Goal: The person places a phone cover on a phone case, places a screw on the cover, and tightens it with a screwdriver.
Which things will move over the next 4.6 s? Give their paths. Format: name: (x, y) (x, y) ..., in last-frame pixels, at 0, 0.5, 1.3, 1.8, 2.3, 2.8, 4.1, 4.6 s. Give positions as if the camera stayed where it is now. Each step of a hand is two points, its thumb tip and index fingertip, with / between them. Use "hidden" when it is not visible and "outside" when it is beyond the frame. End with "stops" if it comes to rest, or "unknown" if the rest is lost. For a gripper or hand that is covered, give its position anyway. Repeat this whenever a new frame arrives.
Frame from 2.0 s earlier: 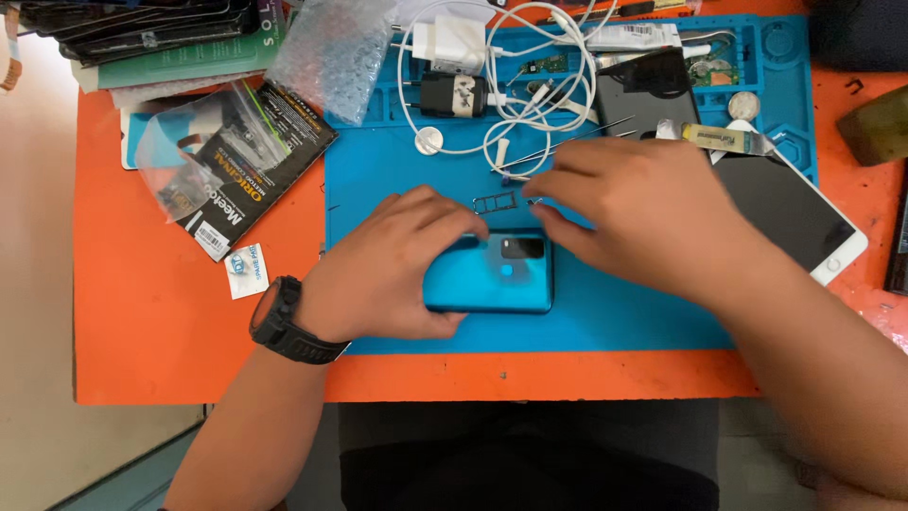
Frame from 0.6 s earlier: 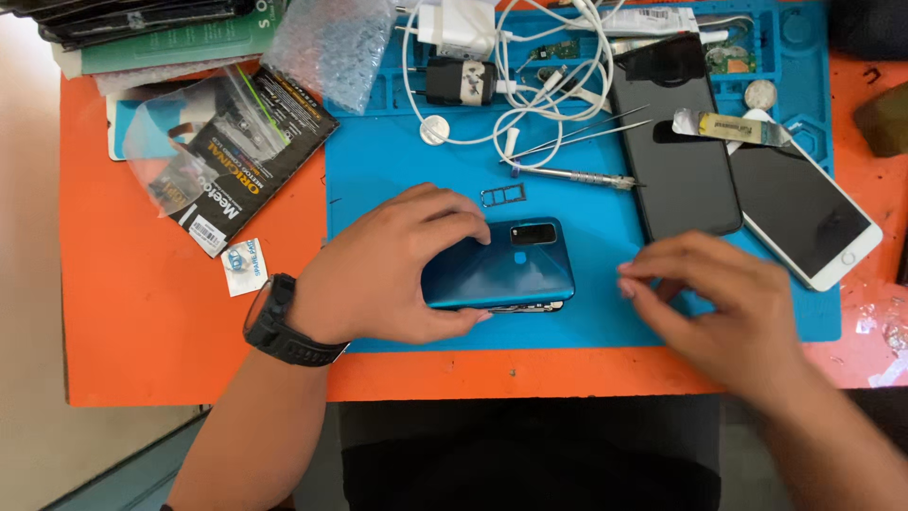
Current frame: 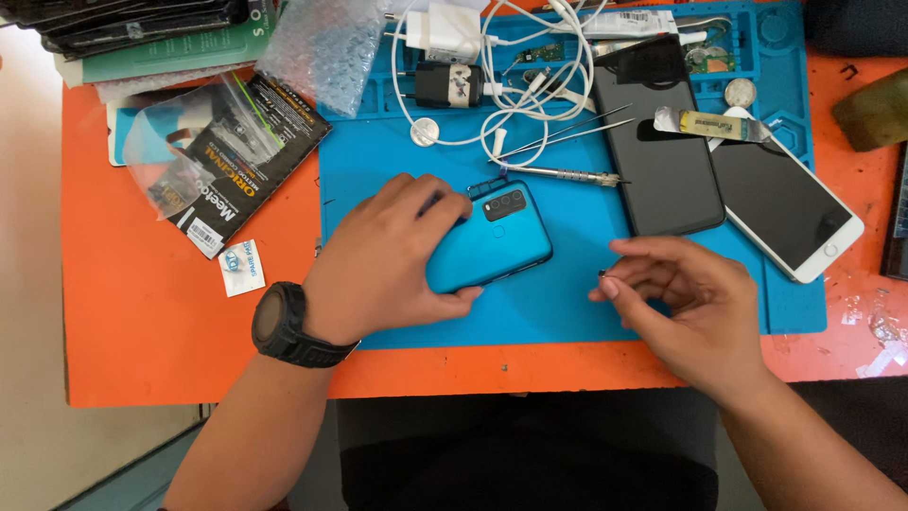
teal phone back cover: (468, 244) (460, 235) (462, 237) (460, 238) (458, 238) (456, 237) (459, 227) (457, 227)
opened phone body: (490, 278) (461, 278) stops
silver screwdriver with blue cap: (562, 173) (562, 173) (562, 173) (554, 174) (589, 182) (611, 235) (561, 250) (548, 251)
tiny metal bracket: (603, 273) hidden hidden (564, 255) (564, 255) (564, 255) hidden hidden
left hand: (477, 294)/(466, 219) (473, 286)/(458, 216) (472, 285)/(462, 214) (472, 284)/(462, 218) (467, 281)/(462, 220) (467, 279)/(461, 219) (463, 258)/(463, 216) (462, 261)/(462, 216)
right hand: (604, 288)/(609, 250) (590, 294)/(581, 282) (575, 280)/(568, 268) (574, 196)/(566, 164) (612, 205)/(601, 124) (632, 252)/(588, 183) (545, 273)/(609, 226) (537, 277)/(583, 226)

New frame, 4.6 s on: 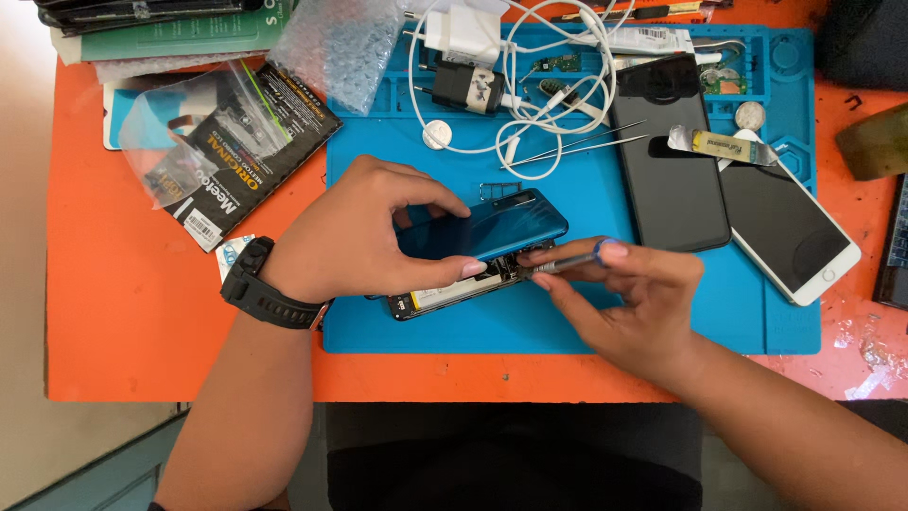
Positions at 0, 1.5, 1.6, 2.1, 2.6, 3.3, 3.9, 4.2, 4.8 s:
silver screwdriver with blue cap: (565, 263) (537, 289) (550, 286) (541, 288) (557, 279) (557, 277) (555, 279) (551, 283) (599, 309)
right hand: (548, 287)/(604, 240) (526, 311)/(549, 303) (552, 296)/(551, 292) (534, 301)/(551, 300) (549, 302)/(557, 293) (544, 290)/(555, 285) (541, 285)/(562, 286) (515, 304)/(550, 289) (586, 325)/(592, 303)

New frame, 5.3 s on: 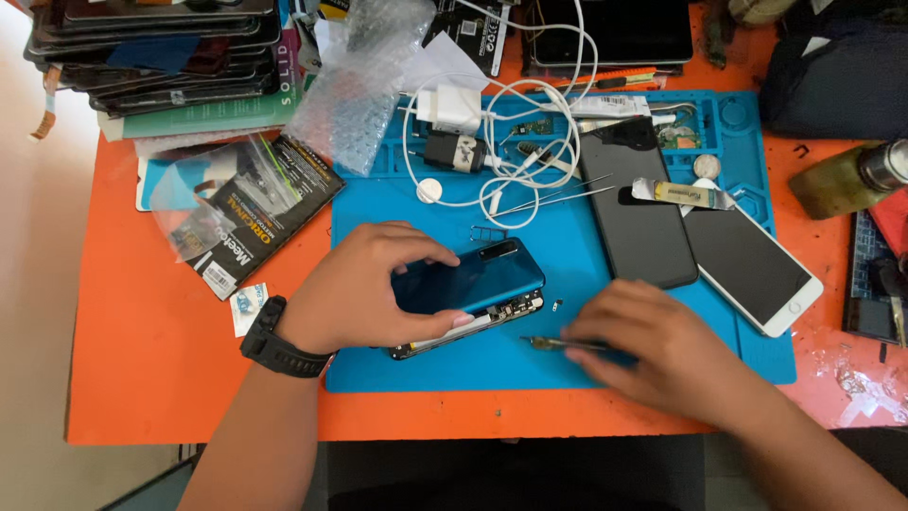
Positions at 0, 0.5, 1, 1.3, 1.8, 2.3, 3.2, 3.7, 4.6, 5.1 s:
silver screwdriver with blue cap: (582, 343) (626, 347) (626, 347) (626, 347) (626, 347) (626, 347) (626, 347) (626, 347) (588, 339) (615, 357)
tiny metal bracket: (556, 304) (552, 314) (549, 324) (538, 321) (520, 317) (507, 319) (506, 317) hidden hidden hidden
left hand: (467, 323)/(463, 271) (464, 321)/(463, 269) (465, 323)/(463, 269) (463, 322)/(462, 270) (466, 325)/(462, 270) (468, 326)/(461, 272) (464, 326)/(462, 271) (464, 326)/(462, 272) (469, 337)/(466, 271) (474, 344)/(470, 266)
right hand: (566, 362)/(560, 338) (557, 308)/(559, 297) (551, 345)/(546, 328) (528, 343)/(527, 328) (516, 339)/(519, 327) (506, 334)/(514, 334) (513, 345)/(507, 317) (526, 342)/(512, 316) (601, 359)/(604, 326) (629, 366)/(634, 351)

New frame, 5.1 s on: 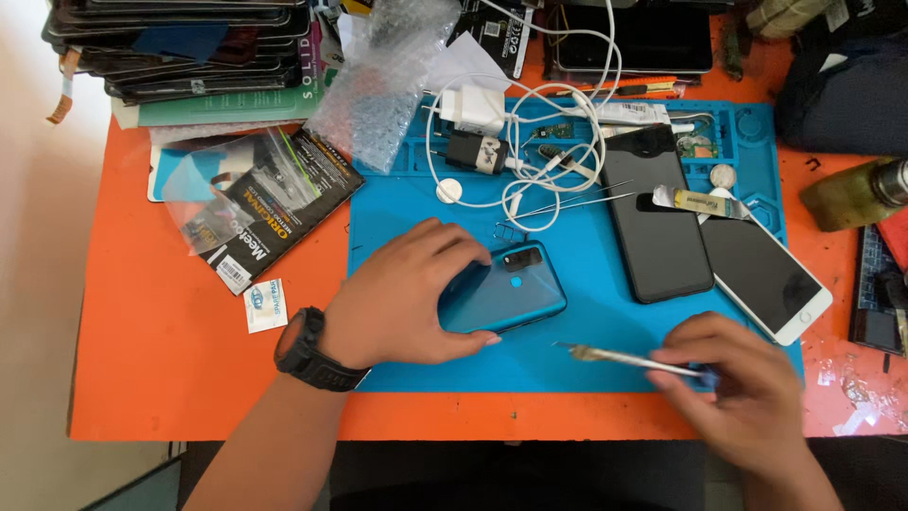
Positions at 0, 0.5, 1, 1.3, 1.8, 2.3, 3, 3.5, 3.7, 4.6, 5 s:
silver screwdriver with blue cap: (637, 362) (672, 287) (577, 315) (575, 310) (572, 311) (563, 318) (551, 328) (552, 336) (552, 338) (563, 341) (726, 255)
left hand: (495, 346)/(492, 268) (493, 323)/(492, 269) (491, 320)/(491, 268) (493, 321)/(490, 269) (493, 323)/(490, 269) (494, 325)/(490, 270) (494, 326)/(492, 269) (498, 326)/(494, 268) (498, 327)/(495, 269) (495, 329)/(493, 268) (496, 342)/(514, 253)
right hand: (647, 371)/(653, 357) (690, 286)/(745, 237) (587, 329)/(630, 314) (588, 322)/(633, 309) (586, 323)/(627, 308) (571, 341)/(599, 322) (553, 344)/(575, 338) (534, 346)/(555, 345) (533, 351)/(550, 351) (545, 333)/(548, 339) (656, 273)/(753, 214)

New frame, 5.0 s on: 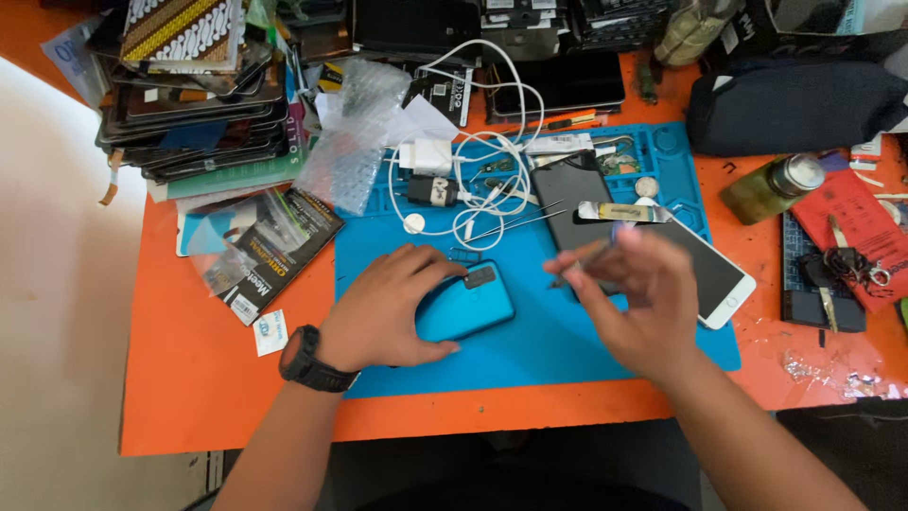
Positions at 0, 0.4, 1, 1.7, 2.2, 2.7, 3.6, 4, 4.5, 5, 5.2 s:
silver screwdriver with blue cap: (589, 257) (533, 221) (533, 236) (537, 241) (539, 233) (541, 236) (562, 255) (562, 257) (564, 259) (563, 252) (562, 247)
left hand: (455, 348)/(465, 272) (495, 277)/(492, 243) (486, 266)/(482, 239) (485, 268)/(488, 252) (486, 268)/(487, 259) (480, 266)/(486, 266) (489, 276)/(490, 259) stops
right hand: (568, 276)/(620, 223) (521, 236)/(580, 175) (524, 252)/(590, 195) (529, 255)/(599, 199) (537, 232)/(582, 191) (536, 239)/(585, 195) (552, 257)/(623, 243) (552, 260)/(624, 250) (555, 264)/(627, 256) (553, 258)/(625, 245) (551, 251)/(626, 239)

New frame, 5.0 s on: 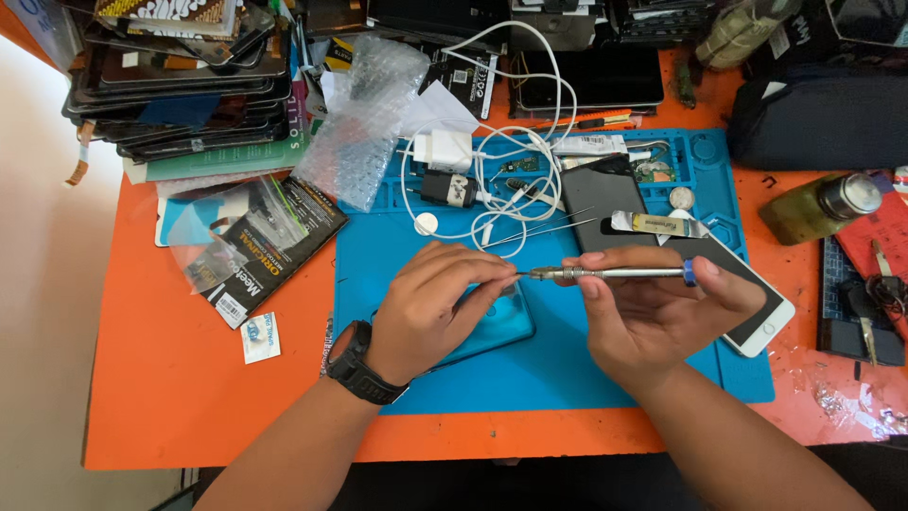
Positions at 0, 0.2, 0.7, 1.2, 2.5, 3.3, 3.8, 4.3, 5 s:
teal phone back cover: (475, 332) (475, 332) (475, 332) (470, 320) (463, 323) (456, 307) (464, 321) (470, 321) (470, 365)
silver screwdriver with blue cap: (607, 273) (607, 266) (602, 267) (630, 251) (573, 265) (623, 255) (638, 255) (629, 258) (624, 249)
left hand: (512, 289)/(512, 271) (511, 283)/(509, 270) (513, 288)/(515, 269) (485, 413)/(472, 287) (460, 373)/(464, 290) (441, 339)/(448, 289) (459, 367)/(452, 297) (472, 368)/(458, 302) (422, 366)/(463, 333)
right hand: (592, 276)/(690, 271) (589, 268)/(691, 264) (582, 267)/(682, 258) (609, 251)/(715, 242) (562, 273)/(614, 230) (606, 261)/(694, 229) (622, 258)/(705, 242) (615, 259)/(691, 242) (609, 252)/(684, 229)

